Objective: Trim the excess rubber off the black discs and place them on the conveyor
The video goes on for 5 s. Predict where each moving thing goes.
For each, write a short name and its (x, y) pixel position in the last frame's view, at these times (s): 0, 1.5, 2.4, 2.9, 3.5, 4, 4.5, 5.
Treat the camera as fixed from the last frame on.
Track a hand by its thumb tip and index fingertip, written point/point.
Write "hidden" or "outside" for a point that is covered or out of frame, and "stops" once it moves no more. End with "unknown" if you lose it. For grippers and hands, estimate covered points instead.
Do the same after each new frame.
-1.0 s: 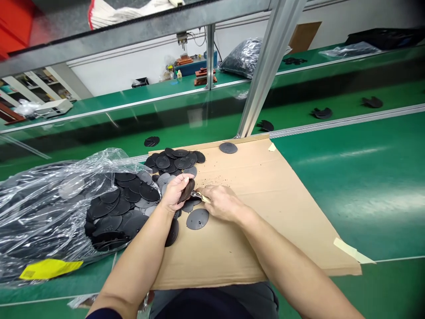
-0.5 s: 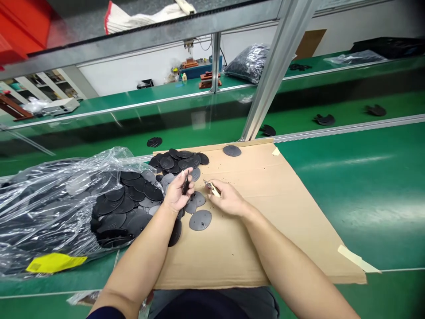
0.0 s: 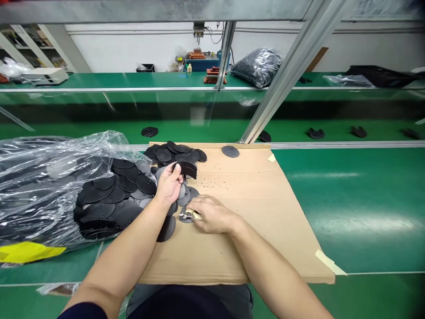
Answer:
cream-handled cutting pliers: (191, 214) (217, 181) (216, 182) (216, 184) (214, 191) (213, 191) (232, 177) (234, 177)
curved black rubber piece: (186, 168) (193, 175) (194, 180) (195, 181) (199, 181) (200, 179) (179, 142) (177, 134)
flat black disc: (187, 217) (204, 179) (203, 182) (204, 184) (201, 183) (201, 183) (182, 142) hidden
left hand: (182, 165)/(178, 164) (200, 181)/(195, 171) (201, 184)/(201, 176) (202, 188)/(201, 183) (198, 180)/(201, 173) (199, 180)/(201, 174) (184, 141)/(180, 133) (224, 135)/(221, 130)
right hand: (196, 218)/(190, 217) (205, 182)/(205, 179) (205, 184)/(205, 178) (203, 186)/(206, 186) (205, 189)/(202, 185) (205, 187)/(200, 185) (225, 170)/(222, 170) (227, 171)/(228, 171)

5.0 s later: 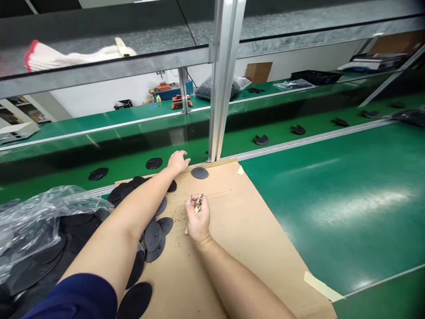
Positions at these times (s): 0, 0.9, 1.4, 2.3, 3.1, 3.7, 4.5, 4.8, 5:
cream-handled cutting pliers: (198, 205) (202, 202) (178, 229) (179, 221) (166, 226) (171, 227) (173, 224) (170, 228) (169, 229)
curved black rubber piece: hidden (188, 164) (142, 247) (112, 232) (124, 231) (122, 231) (116, 231) (116, 234) (121, 234)
left hand: (189, 159)/(186, 154) (183, 156)/(182, 159) (147, 222)/(146, 211) (139, 219)/(142, 217) (145, 224)/(145, 222) (143, 225)/(144, 224) (139, 223)/(140, 220) (136, 223)/(137, 218) (137, 222)/(139, 216)
right hand: (188, 201)/(191, 200) (190, 200)/(196, 195) (164, 229)/(170, 226) (163, 218)/(174, 208) (162, 231)/(162, 213) (174, 230)/(165, 219) (167, 230)/(164, 215) (166, 233)/(162, 216) (165, 235)/(161, 217)

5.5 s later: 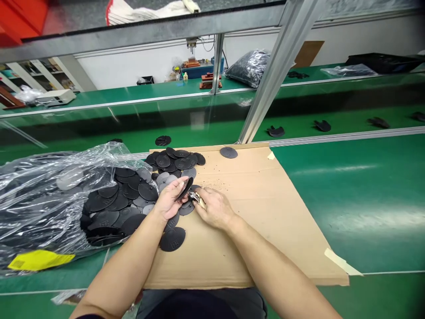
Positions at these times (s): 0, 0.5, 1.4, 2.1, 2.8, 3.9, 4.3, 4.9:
cream-handled cutting pliers: (197, 198) (198, 198) (206, 192) (206, 193) (231, 151) (216, 179) (210, 184) (213, 183)
curved black rubber piece: (185, 188) (187, 190) (179, 188) (171, 181) (157, 188) (177, 183) (182, 186) (178, 174)
flat black disc: (228, 152) (228, 152) (228, 152) (228, 152) (225, 154) (203, 176) (197, 184) (199, 180)
left hand: (186, 184)/(187, 178) (188, 185)/(189, 179) (183, 185)/(185, 176) (174, 180)/(182, 174) (152, 173)/(175, 173) (177, 181)/(172, 178) (182, 182)/(176, 179) (175, 177)/(171, 177)
right hand: (196, 201)/(194, 194) (200, 202)/(196, 195) (206, 197)/(198, 188) (204, 194)/(200, 184) (227, 155)/(230, 149) (204, 178)/(208, 175) (198, 185)/(202, 183) (201, 181)/(205, 180)

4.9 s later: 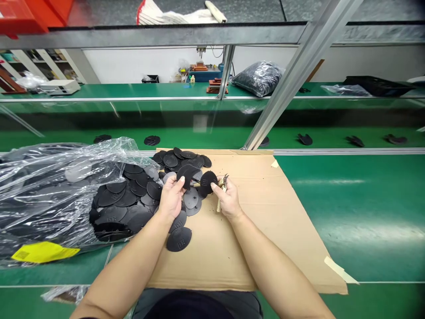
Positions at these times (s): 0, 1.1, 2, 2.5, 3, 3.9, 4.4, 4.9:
cream-handled cutting pliers: (223, 186) (216, 188) (217, 191) (214, 193) (211, 195) (236, 180) (235, 180) (225, 184)
curved black rubber piece: (188, 175) (194, 186) (196, 188) (195, 188) (196, 187) (186, 137) (179, 142) (179, 142)
flat black disc: (209, 183) (202, 187) (203, 191) (199, 190) (200, 191) (191, 137) hidden hidden
left hand: (186, 178)/(181, 177) (201, 187)/(197, 182) (201, 190)/(200, 186) (197, 185)/(197, 178) (197, 187)/(200, 182) (188, 142)/(188, 134) (201, 183)/(201, 177) (196, 200)/(199, 196)
right hand: (211, 183)/(214, 183) (205, 187)/(206, 185) (204, 189)/(208, 191) (204, 192)/(201, 188) (204, 193)/(199, 191) (230, 172)/(229, 176) (229, 172)/(228, 176) (216, 179)/(217, 181)

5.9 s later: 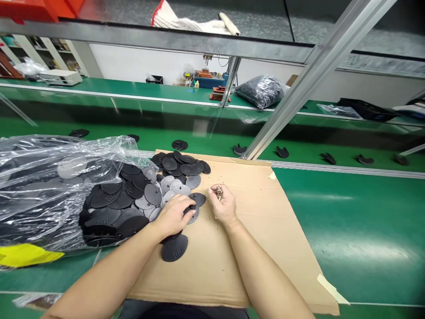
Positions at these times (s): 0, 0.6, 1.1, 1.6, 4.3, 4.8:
left hand: (193, 210)/(196, 206) (193, 210)/(197, 206) (193, 211)/(197, 206) (193, 211)/(196, 206) (200, 229)/(201, 216) (198, 227)/(201, 222)
right hand: (210, 190)/(211, 190) (209, 191)/(210, 190) (208, 191)/(210, 190) (225, 184)/(224, 189) unknown

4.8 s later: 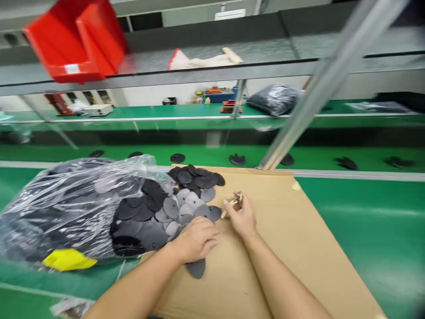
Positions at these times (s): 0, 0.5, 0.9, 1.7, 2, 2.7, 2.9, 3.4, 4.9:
cream-handled cutting pliers: (234, 201) (261, 201) (256, 198) (243, 198) (229, 208) (219, 214) (218, 214) (219, 214) (219, 217)
curved black rubber piece: (237, 160) (237, 160) (240, 161) (204, 194) (197, 204) (197, 204) (196, 204) (196, 206) (201, 205)
left hand: (217, 243)/(220, 238) (237, 172)/(232, 164) (240, 158)/(227, 153) (206, 193)/(201, 192) (197, 197)/(195, 197) (195, 196)/(194, 199) (195, 196)/(194, 199) (194, 195)/(193, 201) (199, 200)/(196, 196)
right hand: (226, 201)/(234, 195) (252, 199)/(254, 192) (249, 197)/(254, 190) (239, 200)/(239, 190) (223, 211)/(222, 200) (215, 216)/(213, 205) (216, 215)/(212, 206) (220, 216)/(213, 209) (216, 219)/(212, 212)

